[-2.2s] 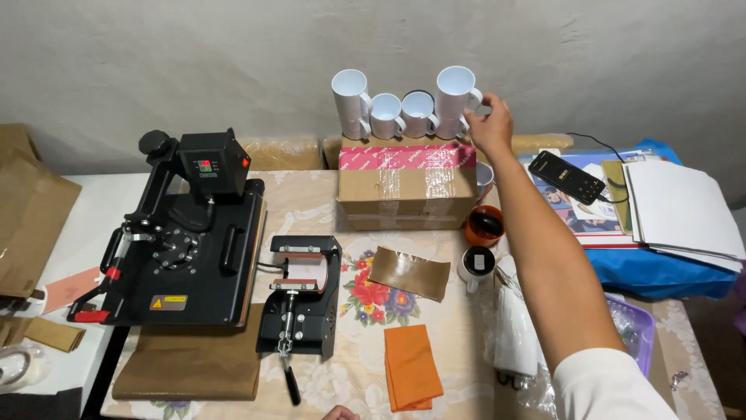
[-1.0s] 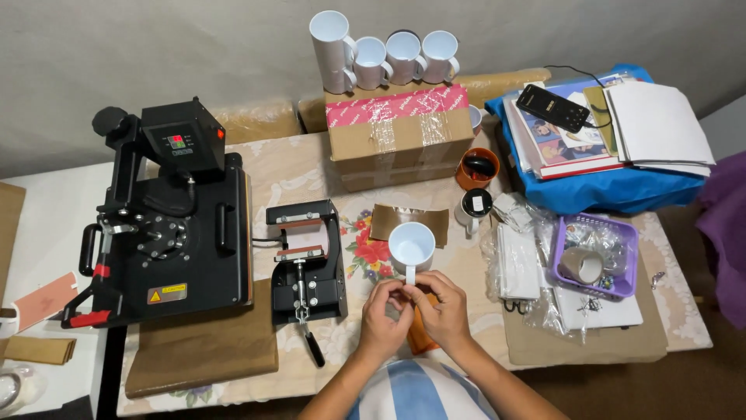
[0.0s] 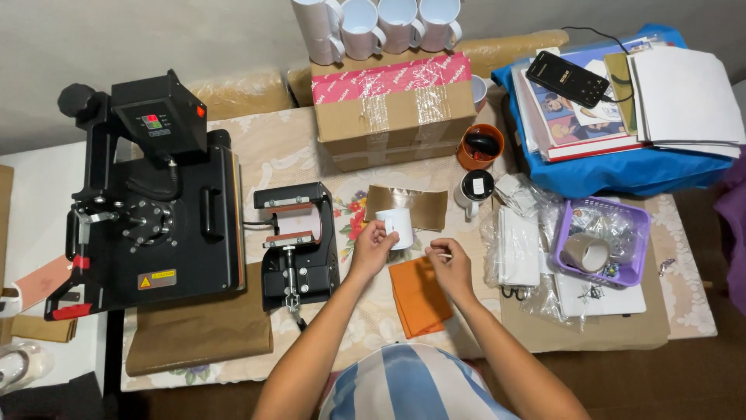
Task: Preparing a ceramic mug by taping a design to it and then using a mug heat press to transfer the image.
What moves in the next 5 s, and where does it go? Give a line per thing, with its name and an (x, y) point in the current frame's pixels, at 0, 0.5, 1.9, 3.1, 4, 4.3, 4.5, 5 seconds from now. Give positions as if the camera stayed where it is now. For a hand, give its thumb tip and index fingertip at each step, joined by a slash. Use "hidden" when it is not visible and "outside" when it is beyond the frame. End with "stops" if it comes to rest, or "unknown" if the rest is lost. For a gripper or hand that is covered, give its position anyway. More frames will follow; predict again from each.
white ceramic mug: (395, 229) (400, 207) (413, 203) (390, 263) (310, 282) (310, 284) (311, 284) (333, 257)
small glossy brown wrap sheet: (407, 207) (407, 207) (406, 200) (389, 276) (298, 293) (298, 295) (300, 294) (325, 268)
black-handled mug press lever: (302, 325) hidden hidden (301, 310) (288, 344) stops
left hand: (395, 234)/(391, 229) (400, 207)/(395, 204) (405, 221)/(407, 205) (305, 303)/(301, 290) (202, 156)/(168, 136) (202, 155)/(168, 135) (202, 169)/(172, 148) (273, 326)/(260, 312)
right hand: (427, 250)/(431, 244) (430, 225)/(447, 217) (409, 211)/(424, 199) (398, 279)/(409, 274) (311, 304)/(324, 301) (311, 305)/(325, 302) (314, 303)/(328, 301) (337, 276)/(352, 276)

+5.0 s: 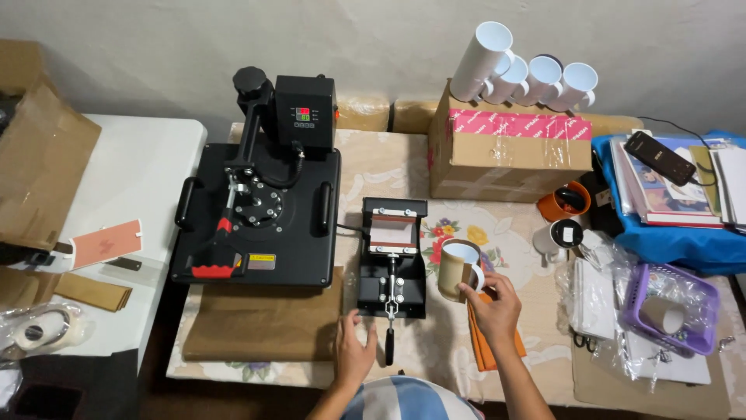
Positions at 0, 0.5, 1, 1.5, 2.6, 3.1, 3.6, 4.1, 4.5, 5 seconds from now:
white ceramic mug: (459, 267) (462, 261) (441, 244) (444, 244) (444, 247) (443, 248) (445, 247) (442, 246) (440, 245) (430, 239)
small glossy brown wrap sheet: (453, 275) (456, 268) (436, 249) (439, 249) (440, 252) (439, 253) (440, 252) (438, 251) (436, 250) (428, 246)
left hand: (372, 326)/(359, 310) (399, 347)/(391, 348) stops
right hand: (462, 286)/(476, 288) (464, 272)/(477, 268) (447, 254)/(452, 243) (449, 257)/(453, 246) (449, 258)/(454, 248) (449, 259)/(455, 249) (449, 258)/(453, 247) (448, 258)/(452, 247) (446, 256)/(451, 247) (438, 245)/(439, 237)

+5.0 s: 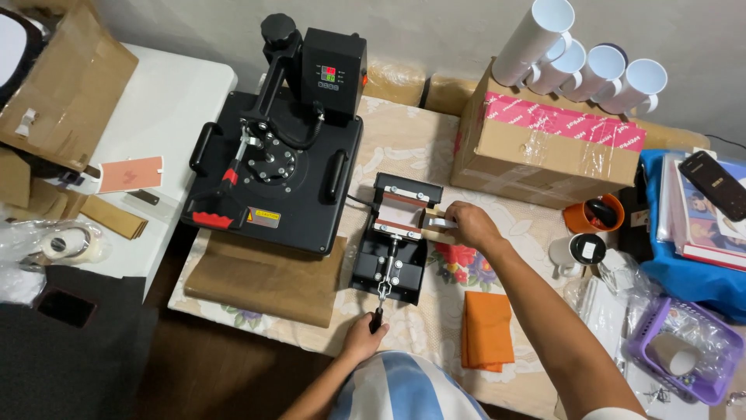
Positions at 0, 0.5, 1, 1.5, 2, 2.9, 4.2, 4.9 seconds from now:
white ceramic mug: (439, 224) (402, 212) (398, 208) (405, 205) stops
small glossy brown wrap sheet: (436, 231) (397, 215) (392, 211) hidden hidden hidden hidden hidden
folded orange cloth: (487, 330) (487, 330) (487, 330) (487, 330) (487, 330) (487, 330) (431, 253) (427, 259)
black-handled mug press lever: (377, 321) (377, 321) (373, 331) (398, 244) (394, 252) (404, 221) stops
left hand: (388, 323)/(381, 324) (391, 326)/(381, 330) (386, 346)/(375, 320) (410, 226)/(400, 247) (409, 235)/(404, 258) (406, 212)/(404, 228) stops
right hand: (446, 231)/(449, 224) (400, 223)/(414, 215) (401, 214)/(407, 213) (442, 223)/(444, 214) (428, 216)/(424, 211) (449, 285)/(458, 269) (403, 282)/(403, 256) (404, 288)/(405, 259)

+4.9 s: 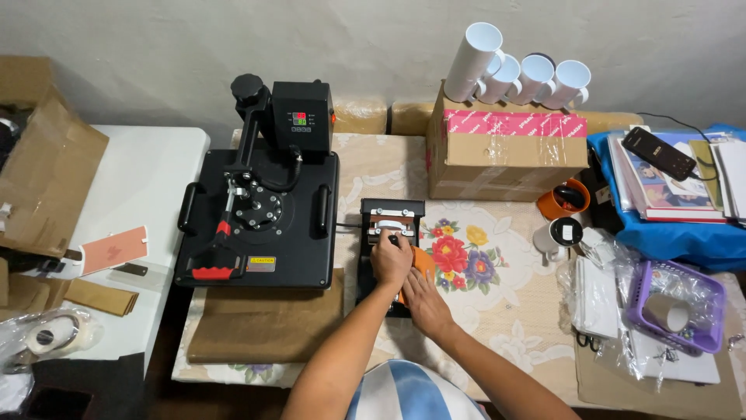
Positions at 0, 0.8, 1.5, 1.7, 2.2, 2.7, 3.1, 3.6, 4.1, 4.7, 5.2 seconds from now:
folded orange cloth: (422, 271) (419, 297) (422, 293) (419, 295) stops
right hand: (407, 303)/(402, 275) (402, 309)/(411, 259) (397, 293)/(400, 279) stops

